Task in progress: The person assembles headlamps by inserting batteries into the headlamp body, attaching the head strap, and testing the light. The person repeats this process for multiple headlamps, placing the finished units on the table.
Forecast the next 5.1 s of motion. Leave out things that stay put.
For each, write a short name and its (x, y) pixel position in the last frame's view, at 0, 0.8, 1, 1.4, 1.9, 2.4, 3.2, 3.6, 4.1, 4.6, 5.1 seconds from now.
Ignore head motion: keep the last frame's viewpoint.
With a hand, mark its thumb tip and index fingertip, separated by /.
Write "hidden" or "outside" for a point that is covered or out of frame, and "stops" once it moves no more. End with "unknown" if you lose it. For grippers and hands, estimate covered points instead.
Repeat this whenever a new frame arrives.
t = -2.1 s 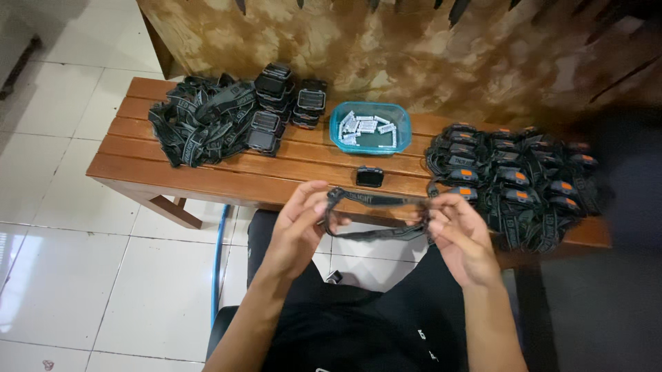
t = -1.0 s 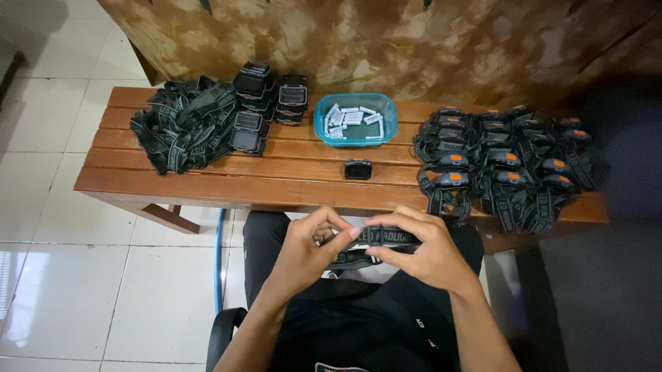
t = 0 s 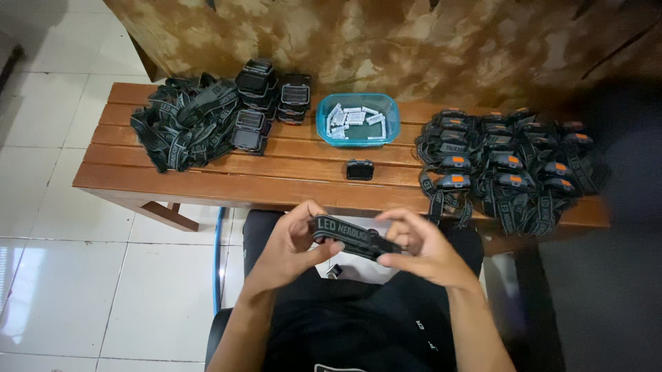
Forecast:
black and gray head strap: (355, 237) (404, 230) (401, 239) (388, 251) (370, 223) (357, 184) (361, 187) stops
left hand: (343, 250)/(328, 233) (382, 269)/(392, 257) (377, 249)/(369, 203) (360, 244)/(372, 235) (361, 221)/(358, 209) (363, 178)/(353, 152) (358, 170)/(354, 155) (358, 171)/(353, 150) (361, 171)/(359, 148) (355, 161)/(361, 161) (355, 167)/(353, 156)
right hand: (381, 261)/(377, 220) (435, 213)/(410, 208) (426, 233)/(391, 231) (402, 266)/(400, 232) (383, 207)/(381, 197) (363, 167)/(364, 157) (373, 165)/(370, 156) (368, 171)/(367, 163) (371, 171)/(370, 172) (373, 164)/(371, 166) (375, 167)/(375, 170)

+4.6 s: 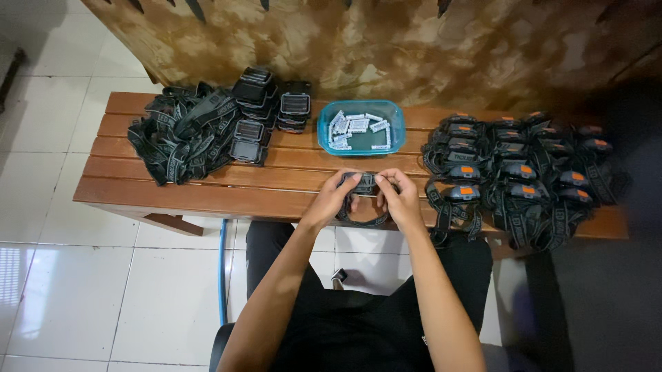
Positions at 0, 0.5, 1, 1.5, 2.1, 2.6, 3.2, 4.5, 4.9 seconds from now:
gray headlamp body with orange button: (360, 183) (359, 182) (380, 187) (386, 185) (385, 190) (386, 187) (385, 191) stops
left hand: (359, 174)/(364, 173) (359, 180)/(357, 167) (362, 178)/(363, 162) (371, 190)/(364, 177) (348, 172)/(349, 170) (366, 188)/(364, 177) (368, 189)/(368, 181) (365, 190)/(366, 186) (366, 190)/(368, 191)
right hand: (378, 176)/(376, 177) (379, 180)/(379, 183) (373, 183)/(375, 168) (375, 184)/(376, 167) (369, 195)/(372, 171) (379, 192)/(373, 169) (372, 198)/(372, 174) stops

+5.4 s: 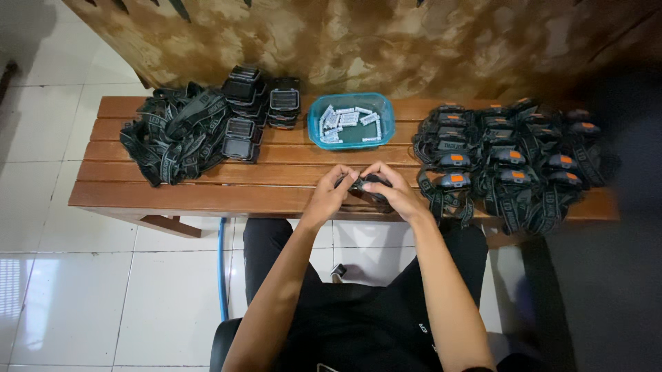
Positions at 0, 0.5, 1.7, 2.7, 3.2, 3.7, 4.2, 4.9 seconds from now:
black and gray head strap: (364, 193) (360, 198) (362, 193) (361, 186) (354, 181) (343, 196) (351, 201) (339, 205)
gray headlamp body with orange button: (374, 185) (377, 184) (377, 184) (385, 181) (385, 175) (388, 183) (394, 188) (372, 186)
left hand: (355, 173)/(357, 176) (361, 183)/(360, 184) (360, 184)/(358, 178) (345, 174)/(348, 165) (337, 173)/(331, 158) (324, 196)/(317, 181) (334, 200)/(323, 187) (334, 213)/(321, 195)
right hand: (364, 185)/(364, 173) (364, 189)/(366, 172) (365, 188)/(366, 174) (380, 179)/(377, 164) (379, 179)/(379, 160) (374, 187)/(379, 163) (379, 197)/(384, 175) (355, 195)/(369, 170)

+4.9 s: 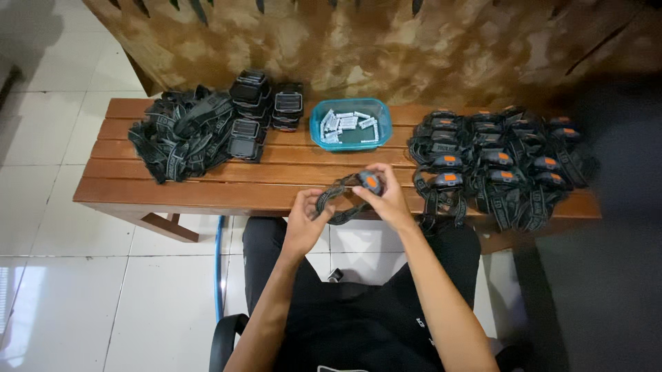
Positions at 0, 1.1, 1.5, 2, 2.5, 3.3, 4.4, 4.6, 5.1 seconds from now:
black and gray head strap: (338, 200) (352, 204) (338, 205) (343, 203) (336, 200) (357, 216) (352, 244) (354, 245) (360, 244)
gray headlamp body with orange button: (370, 183) (351, 173) (348, 178) (346, 174) (349, 181) (376, 211) (376, 228) stops
left hand: (333, 208)/(321, 191) (354, 180)/(348, 160) (351, 179)/(344, 158) (354, 183)/(342, 161) (347, 175)/(347, 155) (381, 217)/(381, 181) (385, 245)/(361, 231) (385, 244)/(365, 233) (384, 239)/(382, 218)
right hand: (353, 191)/(367, 168) (357, 178)/(359, 167) (359, 183)/(362, 177) (359, 182)/(357, 175) (362, 184)/(360, 178) (391, 224)/(393, 231) (394, 248)/(393, 240) (395, 245)/(393, 241) (396, 248)/(402, 239)

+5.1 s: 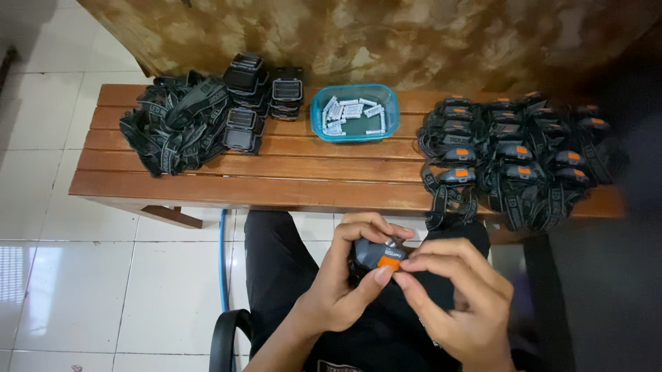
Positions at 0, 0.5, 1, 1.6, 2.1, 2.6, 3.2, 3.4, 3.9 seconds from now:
black and gray head strap: (357, 273) (359, 273) (358, 271) (359, 273) (359, 273) (358, 267) (359, 281) (363, 285) (367, 288)
left hand: (385, 269)/(383, 241) (390, 271)/(384, 244) (385, 266)/(378, 240) (383, 271)/(382, 241) (377, 270)/(383, 243) (373, 262)/(381, 237) (388, 281)/(377, 254) (396, 283)/(377, 264) (401, 285)/(383, 270)
right hand: (398, 272)/(406, 262) (394, 269)/(407, 269) (397, 267)/(400, 252) (393, 270)/(401, 256) (388, 268)/(405, 271) (390, 267)/(403, 248) (401, 273)/(408, 263) (410, 267)/(419, 253) (411, 273)/(409, 263)

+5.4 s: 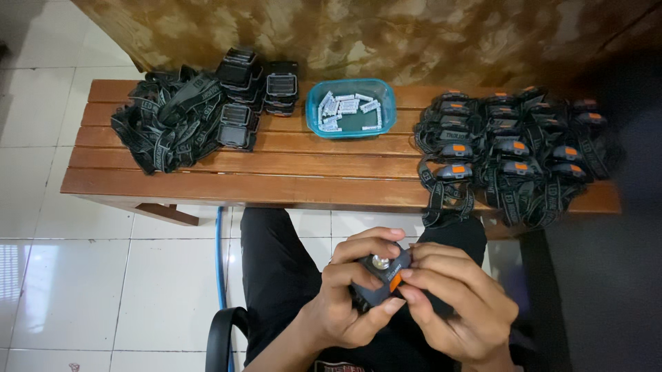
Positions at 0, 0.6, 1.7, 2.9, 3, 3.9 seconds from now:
black and gray head strap: (359, 300) (360, 300) (364, 306) (362, 285) (356, 271) (364, 274)
gray headlamp body with orange button: (382, 274) (383, 274) (388, 282) (387, 268) (385, 259) (389, 268)
left hand: (393, 298)/(374, 282) (391, 302)/(370, 279) (398, 307)/(383, 286) (392, 290)/(380, 261) (385, 273)/(372, 245) (392, 284)/(388, 248)
right hand: (406, 288)/(406, 273) (402, 290)/(409, 271) (407, 289)/(415, 280) (409, 290)/(415, 284) (419, 271)/(416, 258) (408, 283)/(410, 263)

